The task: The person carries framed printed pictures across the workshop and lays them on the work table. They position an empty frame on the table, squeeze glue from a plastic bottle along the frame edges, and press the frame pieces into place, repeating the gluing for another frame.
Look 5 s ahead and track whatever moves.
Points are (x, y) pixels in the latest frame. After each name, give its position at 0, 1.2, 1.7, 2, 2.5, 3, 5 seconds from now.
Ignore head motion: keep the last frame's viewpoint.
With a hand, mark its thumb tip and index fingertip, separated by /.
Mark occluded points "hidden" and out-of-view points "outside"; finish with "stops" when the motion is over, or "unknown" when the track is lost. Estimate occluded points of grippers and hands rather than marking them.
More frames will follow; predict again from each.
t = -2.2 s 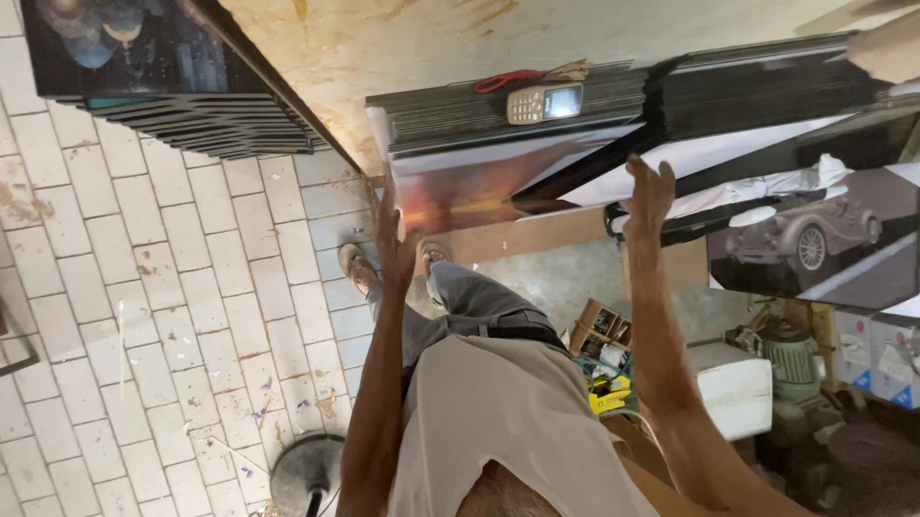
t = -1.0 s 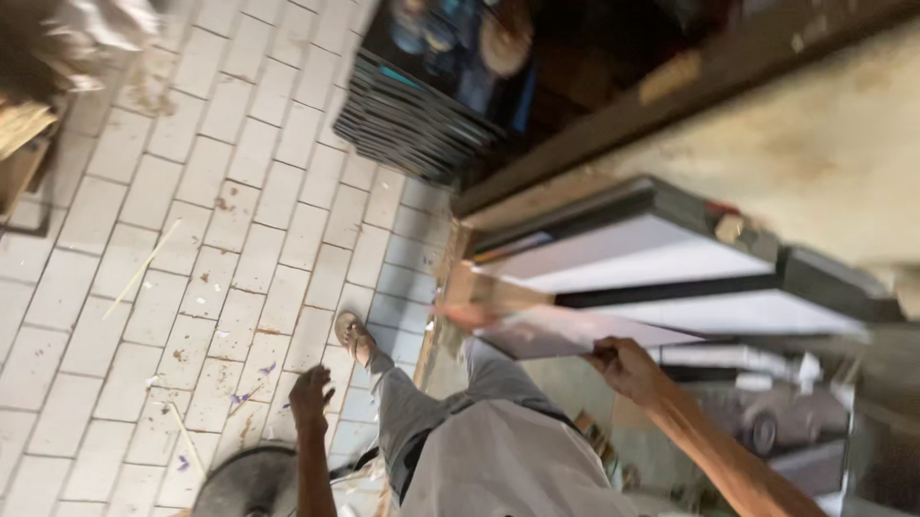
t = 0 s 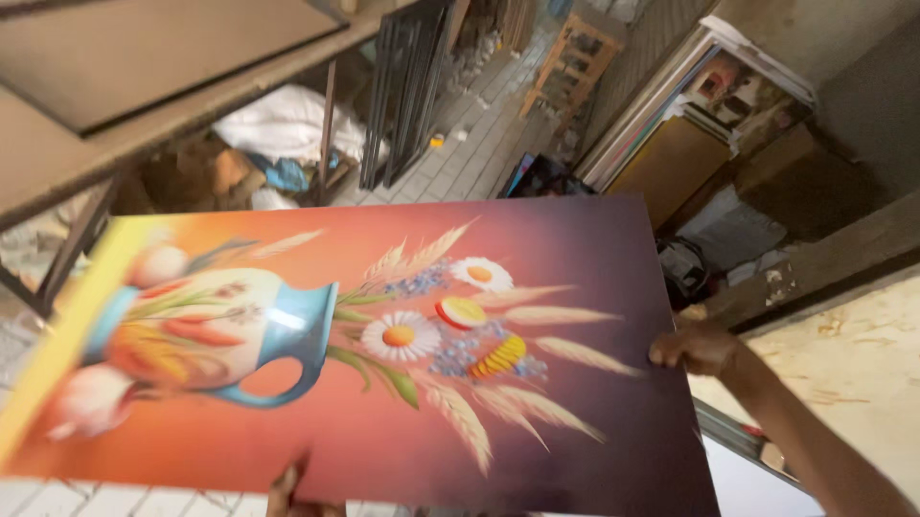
flower vase picture print: (367, 352) (193, 150) (194, 105) (194, 120) (196, 98) (203, 119) (196, 189)
black rectangular frame: (172, 43) (172, 43) (172, 43) (172, 43) (172, 43) (172, 43) (191, 152)
left hand: (285, 440)/(293, 415) outside outside outside (35, 224)/(9, 251) (52, 239)/(12, 254) unknown
right hand: (646, 349)/(633, 319) (419, 134)/(420, 130) (343, 55)/(341, 51) (321, 52)/(319, 46) (314, 35)/(329, 33) (327, 53)/(337, 59) (381, 94)/(382, 92)

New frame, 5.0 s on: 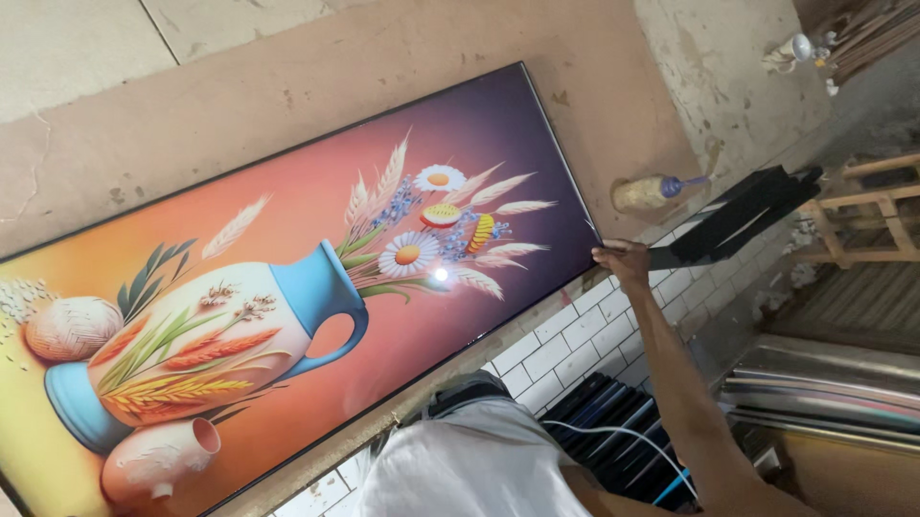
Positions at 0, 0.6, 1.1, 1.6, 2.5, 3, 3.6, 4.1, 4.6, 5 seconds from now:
flower vase picture print: (302, 294) (303, 291) (318, 279) (347, 304) outside outside outside outside outside outside
black rectangular frame: (302, 294) (301, 293) (309, 286) (343, 308) outside outside outside outside outside outside
right hand: (595, 252)/(598, 238) (441, 168)/(454, 119) (352, 184)/(334, 123) (408, 208)/(417, 160) outside outside outside outside outside outside

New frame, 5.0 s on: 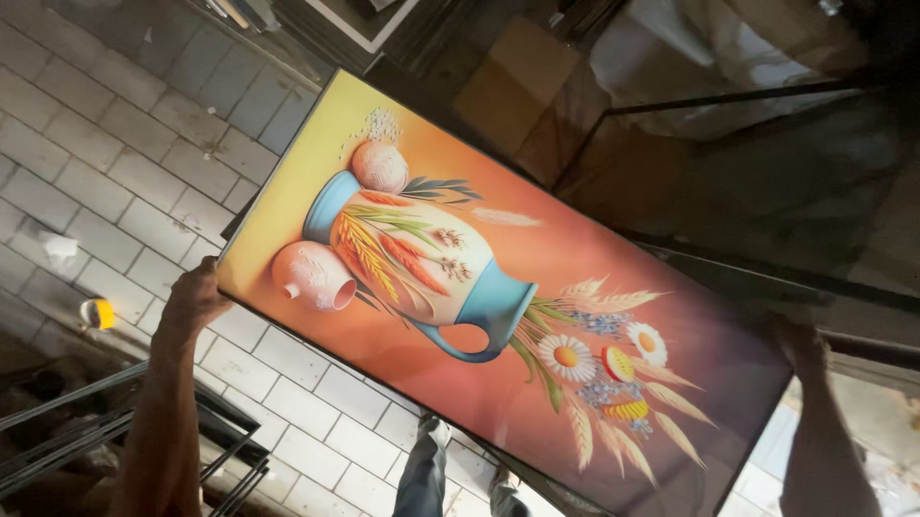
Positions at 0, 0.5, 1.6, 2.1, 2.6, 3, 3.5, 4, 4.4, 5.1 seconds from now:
flower vase picture print: (496, 302) (494, 303) (253, 295) stops
black rectangular frame: (496, 302) (494, 303) (448, 306) (448, 306) (448, 306) (448, 306) (448, 306) (448, 306) (448, 306) hidden
black rectangular frame: hidden hidden hidden hidden hidden outside outside (34, 426) outside outside
left hand: (247, 285)/(221, 263) (235, 279)/(212, 262) (433, 440)/(414, 402) outside outside outside outside outside outside outside
right hand: (759, 306)/(775, 307) (760, 314)/(790, 312) (504, 368)/(503, 340) outside outside/(264, 515) outside outside outside outside outside

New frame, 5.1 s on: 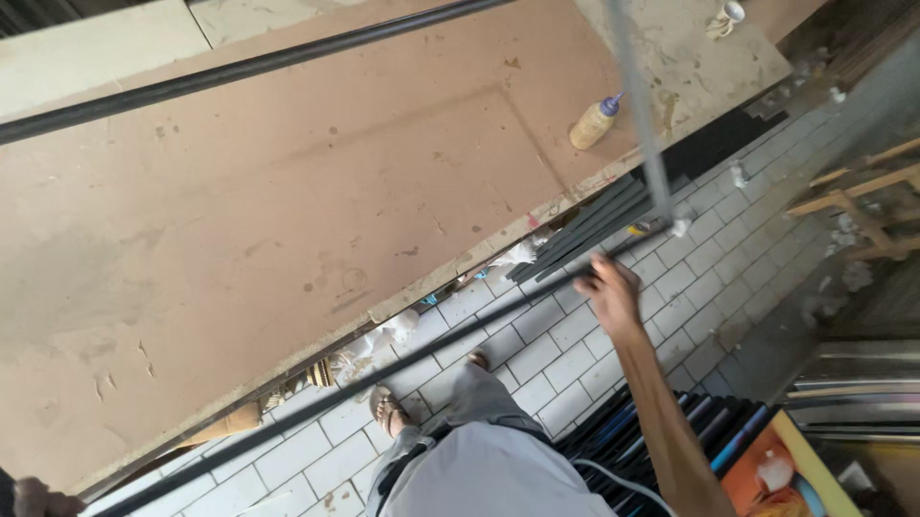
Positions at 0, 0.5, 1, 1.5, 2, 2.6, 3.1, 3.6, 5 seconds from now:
black rectangular frame: (323, 230) (306, 234) (319, 214) (314, 208) stops
glue bottle with blue nozzle: (594, 125) (594, 125) (590, 121) (373, 97) (140, 286) (138, 314) (130, 324) (96, 270) (61, 139)
left hand: (44, 412)/(40, 423) (115, 374)/(77, 403) (155, 389)/(88, 442) (186, 377)/(101, 422) (201, 359)/(130, 409) (210, 363)/(142, 410) (209, 366)/(137, 416) (214, 368)/(144, 414) (207, 372)/(139, 415)
right hand: (600, 259)/(594, 259) (605, 146)/(567, 161) (609, 108)/(586, 103) (387, 118)/(368, 91) (166, 293)/(139, 281) (165, 322)/(141, 307) (161, 336)/(133, 311) (124, 284)/(104, 261) (68, 163)/(51, 123)

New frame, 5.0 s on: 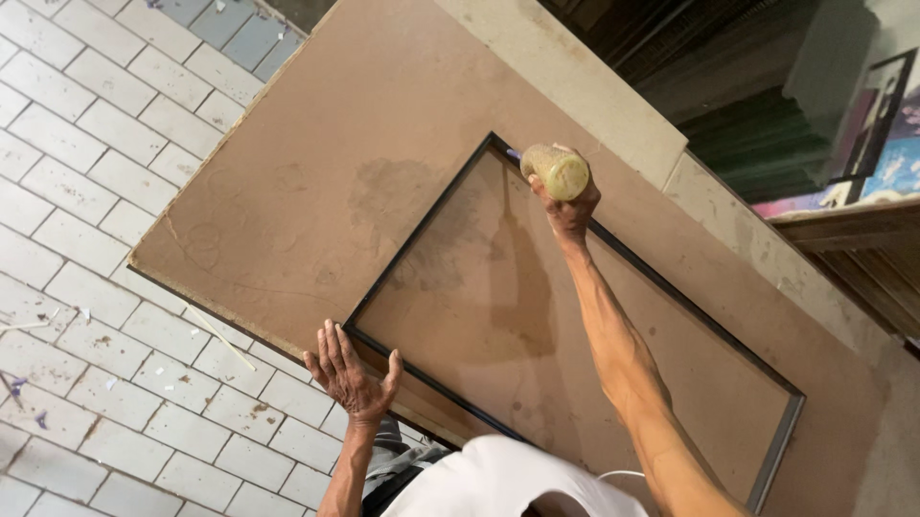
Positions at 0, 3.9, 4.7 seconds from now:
glue bottle with blue nozzle: (555, 171) outside (492, 352)
left hand: (396, 351)/(340, 326) (367, 336)/(379, 351) (352, 335)/(329, 306)
right hand: (532, 176)/(559, 151) outside/(696, 514) (483, 374)/(485, 350)

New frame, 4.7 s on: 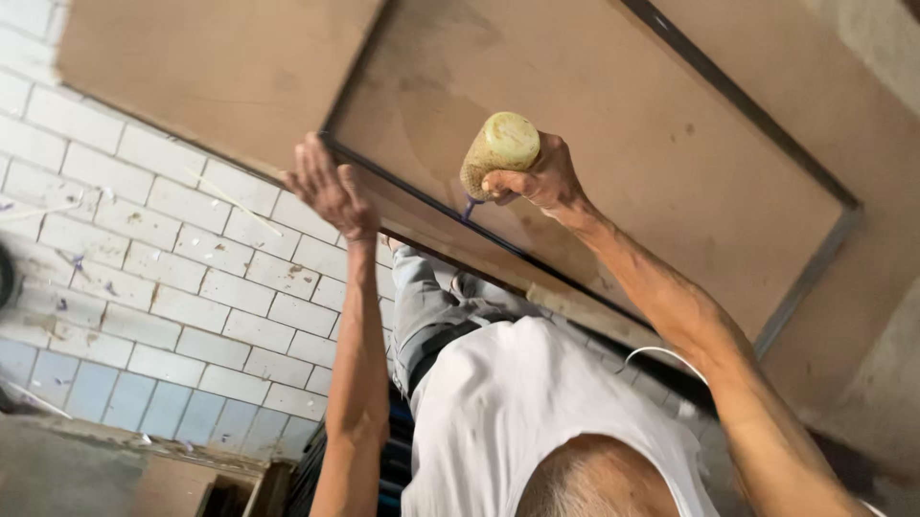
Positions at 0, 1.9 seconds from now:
glue bottle with blue nozzle: (499, 155) (787, 366)
right hand: (490, 180)/(491, 154) (786, 367)/(778, 357)

